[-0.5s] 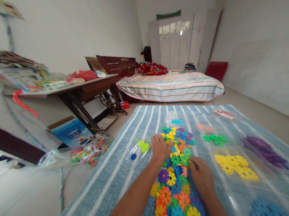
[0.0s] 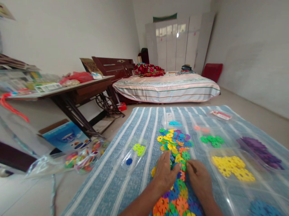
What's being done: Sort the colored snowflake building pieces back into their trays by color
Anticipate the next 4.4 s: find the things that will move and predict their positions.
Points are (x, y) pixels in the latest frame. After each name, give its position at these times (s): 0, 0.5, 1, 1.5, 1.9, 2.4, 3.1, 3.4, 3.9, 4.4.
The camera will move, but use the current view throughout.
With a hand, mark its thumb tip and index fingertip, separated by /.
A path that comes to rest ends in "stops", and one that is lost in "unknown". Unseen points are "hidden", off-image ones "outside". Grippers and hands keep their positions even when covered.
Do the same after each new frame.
pile of mixed-color snowflake pieces: (177, 174) (173, 167) (178, 171) (179, 178) (179, 178) (179, 181) (182, 180) (182, 177) (180, 180) (180, 180)
clear tray with lime and dark blue pieces: (133, 157) (133, 157) (133, 157) (133, 157) (133, 157) (133, 157) (133, 157) (133, 157) (133, 157) (145, 149)
left hand: (177, 163)/(170, 151) (174, 136)/(168, 132) (182, 175)/(178, 158) (181, 174)/(177, 159) (181, 195)/(182, 179) (182, 214)/(176, 183) outside/(187, 195) outside/(188, 190) (132, 175)/(132, 167) (145, 160)/(148, 159)
right hand: (189, 164)/(185, 164) (188, 163)/(185, 164) (190, 163)/(189, 162) (187, 163)/(189, 159) (188, 163)/(189, 160) stops

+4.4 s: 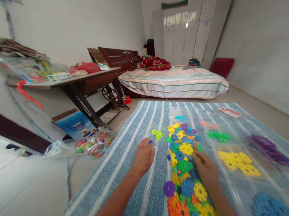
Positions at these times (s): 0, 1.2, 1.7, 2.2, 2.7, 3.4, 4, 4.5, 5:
yellow snowflake piece: hidden (173, 157) (169, 155) (171, 161) (178, 151) hidden hidden hidden hidden
left hand: (153, 149)/(155, 148) (174, 162)/(175, 152) (170, 157)/(170, 151) (171, 161)/(171, 152) (178, 151)/(177, 144) (193, 141)/(196, 143) (175, 147)/(177, 149) (185, 150)/(183, 145) (186, 145)/(181, 147)

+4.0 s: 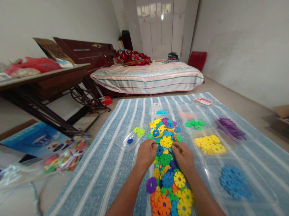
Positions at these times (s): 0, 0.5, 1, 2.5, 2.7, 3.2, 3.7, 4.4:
green snowflake piece: hidden hidden hidden (166, 160) (167, 160) (162, 157) (183, 122) hidden
left hand: (156, 145)/(158, 146) (165, 146)/(164, 141) (165, 141)/(160, 145) (166, 164)/(165, 160) (167, 165)/(164, 161) (163, 156)/(161, 155) (182, 122)/(181, 119) (158, 149)/(159, 152)

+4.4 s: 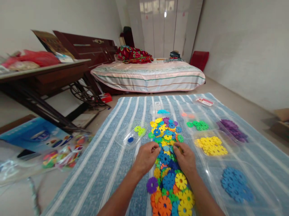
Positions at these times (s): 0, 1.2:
left hand: (160, 149)/(160, 152) (164, 162)/(162, 154)

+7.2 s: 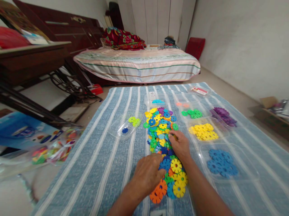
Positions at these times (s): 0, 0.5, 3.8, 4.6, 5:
dark blue snowflake piece: hidden hidden hidden (167, 162) (147, 142)
left hand: (161, 170)/(162, 168) (163, 158)/(161, 164) (185, 148)/(188, 153) (165, 163)/(166, 165) (145, 142)/(145, 145)

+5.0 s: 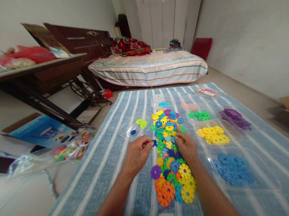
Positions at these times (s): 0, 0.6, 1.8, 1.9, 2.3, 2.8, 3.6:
dark blue snowflake piece: (154, 143) hidden (140, 130) (133, 132) stops
left hand: (152, 143)/(152, 146) (133, 129)/(134, 128) (140, 130)/(141, 133) (133, 129)/(135, 131) (140, 130)/(141, 132) (178, 156)/(176, 159) (129, 130)/(130, 131)

